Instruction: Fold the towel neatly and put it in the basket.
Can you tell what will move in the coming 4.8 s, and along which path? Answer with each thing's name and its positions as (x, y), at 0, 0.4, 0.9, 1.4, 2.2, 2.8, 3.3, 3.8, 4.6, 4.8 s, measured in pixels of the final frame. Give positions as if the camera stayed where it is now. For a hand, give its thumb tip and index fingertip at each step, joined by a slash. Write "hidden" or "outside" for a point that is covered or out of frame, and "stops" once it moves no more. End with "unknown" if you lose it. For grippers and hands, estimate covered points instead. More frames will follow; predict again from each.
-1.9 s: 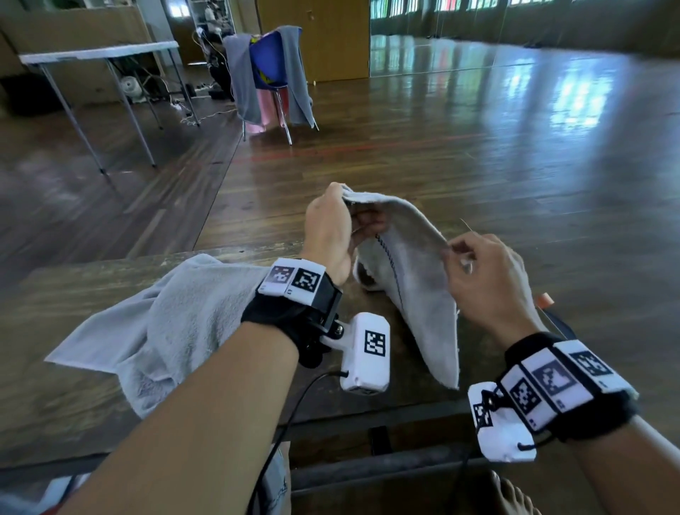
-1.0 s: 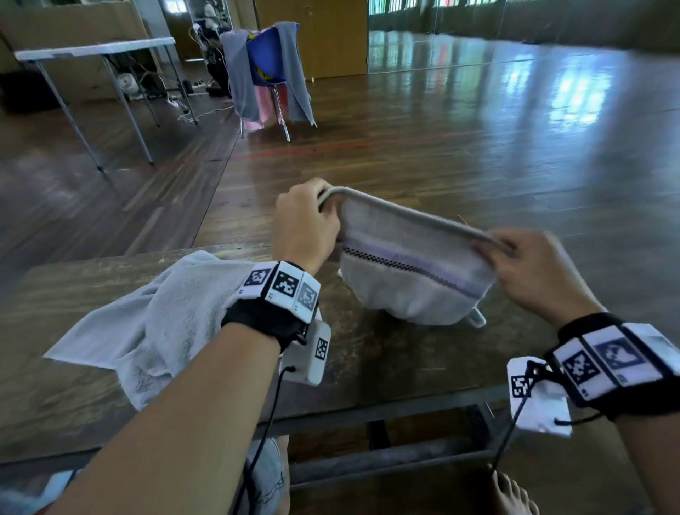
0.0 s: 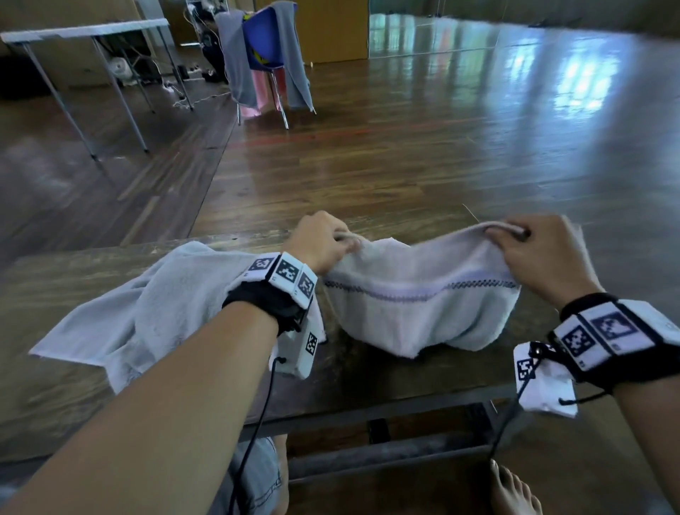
light grey towel with checkered and lilac stripe: (420, 292) (408, 305) (407, 314) (395, 246) (362, 171) (345, 195) (371, 223) (399, 214) (420, 317) (421, 314)
left hand: (357, 241)/(345, 255) (335, 274)/(327, 275) (376, 293)/(362, 295) (354, 207)/(356, 214) (291, 142)/(291, 147) (275, 147)/(272, 154) (301, 225)/(293, 232) (305, 225)/(307, 226) (330, 307)/(324, 318) (339, 307)/(332, 313)
right hand: (491, 227)/(488, 243) (453, 282)/(458, 289) (415, 281)/(416, 286) (423, 195)/(416, 200) (456, 139)/(448, 131) (434, 172)/(425, 168) (451, 222)/(450, 225) (519, 181)/(505, 184) (535, 315)/(536, 329) (510, 312)/(511, 325)

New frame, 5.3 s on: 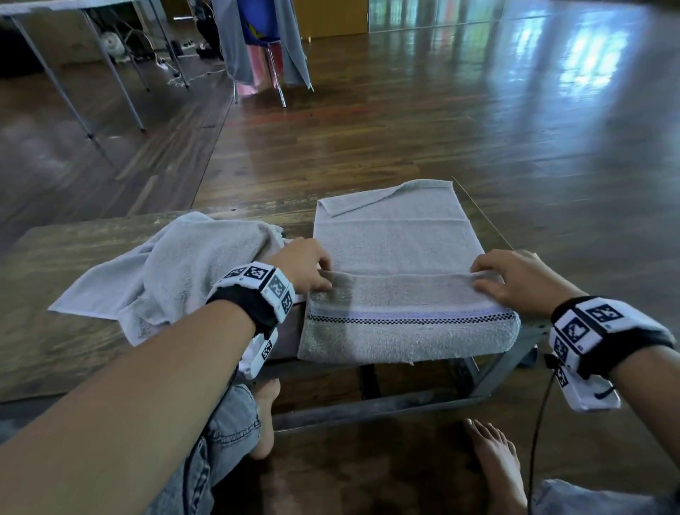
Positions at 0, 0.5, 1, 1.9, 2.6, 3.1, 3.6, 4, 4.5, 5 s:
light grey towel with checkered and lilac stripe: (402, 272) (406, 286) (408, 275) (419, 303) (422, 296) (423, 296) (431, 302) (431, 298) stops
left hand: (332, 286)/(326, 280) (330, 279)/(324, 275) (335, 275)/(329, 272) (415, 269)/(419, 257) (433, 264)/(427, 260) (440, 270)/(436, 267) (475, 264)/(456, 266) (464, 232)/(453, 238) (463, 224)/(451, 231) (459, 226)/(448, 235)
right hand: (473, 282)/(472, 283) (479, 271)/(482, 275) (465, 268)/(472, 275) (422, 270)/(422, 274) (439, 228)/(441, 230) (445, 223)/(449, 218) (473, 232)/(470, 222) (477, 236)/(474, 228) (472, 233)/(468, 229) (472, 234)/(466, 229)

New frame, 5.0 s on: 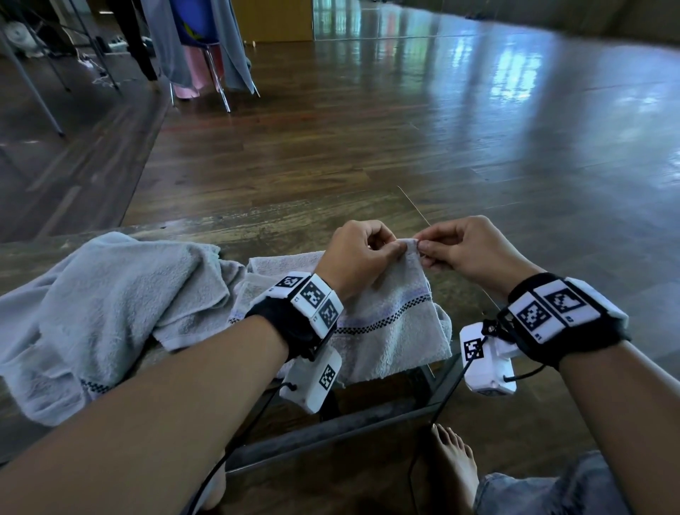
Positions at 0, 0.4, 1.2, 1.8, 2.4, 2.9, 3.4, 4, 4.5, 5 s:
light grey towel with checkered and lilac stripe: (380, 315) (381, 313) (367, 296) (343, 296) (336, 304) (340, 301) (338, 109) (354, 304) (358, 284) (334, 296)
left hand: (404, 241)/(394, 251) (405, 243)/(394, 252) (356, 248)/(341, 258) (283, 243)/(279, 250) (264, 251)/(270, 250) (261, 244)/(258, 253) (224, 119)/(225, 118) (260, 309)/(253, 312) (282, 247)/(280, 253) (259, 274)/(257, 274)
right hand: (418, 248)/(412, 243) (414, 250)/(411, 246) (433, 225)/(436, 226) (448, 227)/(452, 233) (449, 235)/(453, 242) (446, 234)/(449, 242) (487, 142)/(492, 136) (457, 285)/(461, 293) (443, 255)/(448, 261) (418, 272)/(425, 275)

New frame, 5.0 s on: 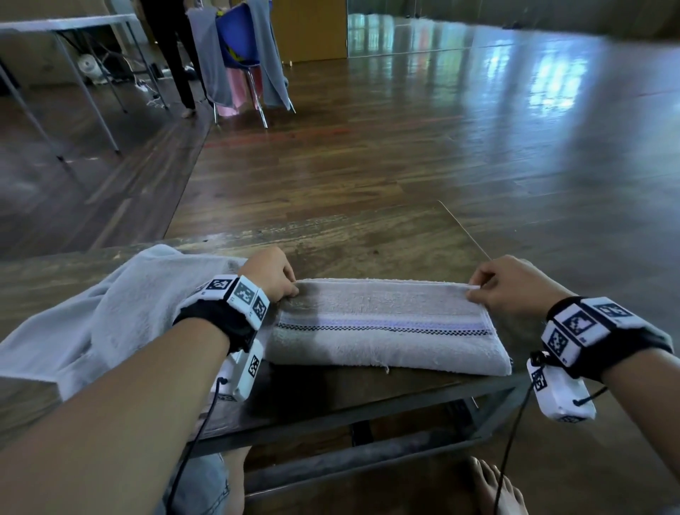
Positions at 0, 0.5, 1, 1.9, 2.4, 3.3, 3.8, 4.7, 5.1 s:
light grey towel with checkered and lilac stripe: (385, 324) (363, 287) (384, 291) (392, 296) (393, 367) (373, 369) stops
left hand: (298, 291)/(295, 290) (280, 245)/(283, 236) (295, 298)/(287, 294) (340, 303)/(340, 295) (386, 330)/(371, 307) (358, 367)/(322, 298) (384, 347)/(366, 296) (349, 347)/(309, 298) (358, 342)/(304, 299)
right hand: (465, 294)/(474, 298) (471, 237)/(472, 236) (493, 304)/(496, 295) (442, 318)/(434, 306) (395, 328)/(391, 313) (417, 347)/(449, 285) (367, 326)/(359, 291) (416, 311)/(450, 279) (390, 358)/(393, 294)

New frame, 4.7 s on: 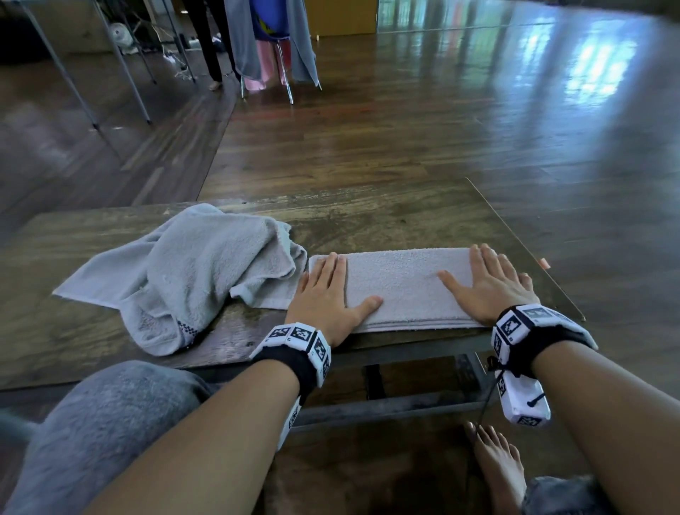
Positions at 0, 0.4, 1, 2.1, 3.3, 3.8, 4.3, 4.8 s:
light grey towel with checkered and lilac stripe: (402, 289) (414, 283) (417, 270) (432, 279) (416, 272) (388, 266) stops
left hand: (378, 297)/(341, 256) (386, 294)/(337, 256) (352, 301)/(386, 291) (398, 249)/(380, 258) (400, 227)/(395, 218) (432, 309)/(409, 270) (429, 295)/(421, 293) (439, 307)/(437, 297)
right hand: (440, 271)/(473, 248) (415, 308)/(420, 254) (443, 360)/(416, 283) (459, 254)/(473, 274) (448, 263)/(459, 285) (436, 279)/(434, 286) (443, 301)/(438, 299) (436, 274)/(439, 289)

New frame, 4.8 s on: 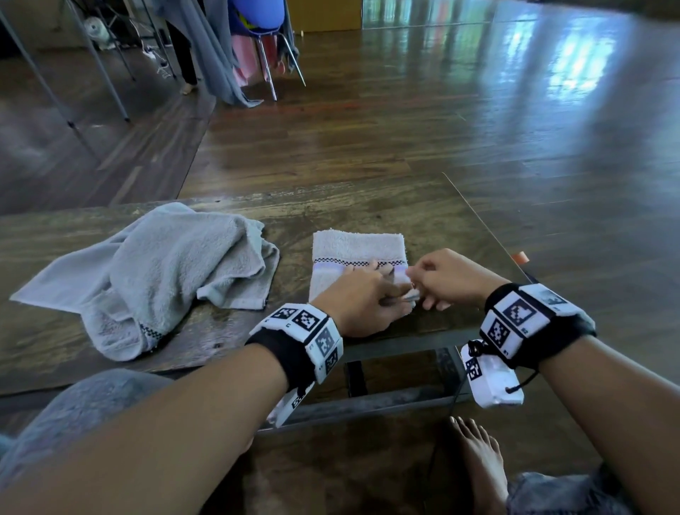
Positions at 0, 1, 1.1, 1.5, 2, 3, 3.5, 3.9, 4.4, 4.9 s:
light grey towel with checkered and lilac stripe: (359, 265) (375, 284) (375, 284) (375, 284) (375, 284) (366, 286) (179, 199) outside outside outside
left hand: (408, 303)/(408, 294) (366, 277)/(348, 246) (364, 278)/(347, 247) (362, 275)/(340, 246) (349, 267)/(329, 244) (359, 265)/(344, 268) (114, 160)/(126, 161) outside outside outside
right hand: (408, 270)/(411, 285) (390, 274)/(404, 247) (396, 276)/(407, 249) (400, 279)/(410, 252) (400, 279)/(411, 251) (390, 266)/(421, 262) (254, 188)/(286, 151) outside outside outside

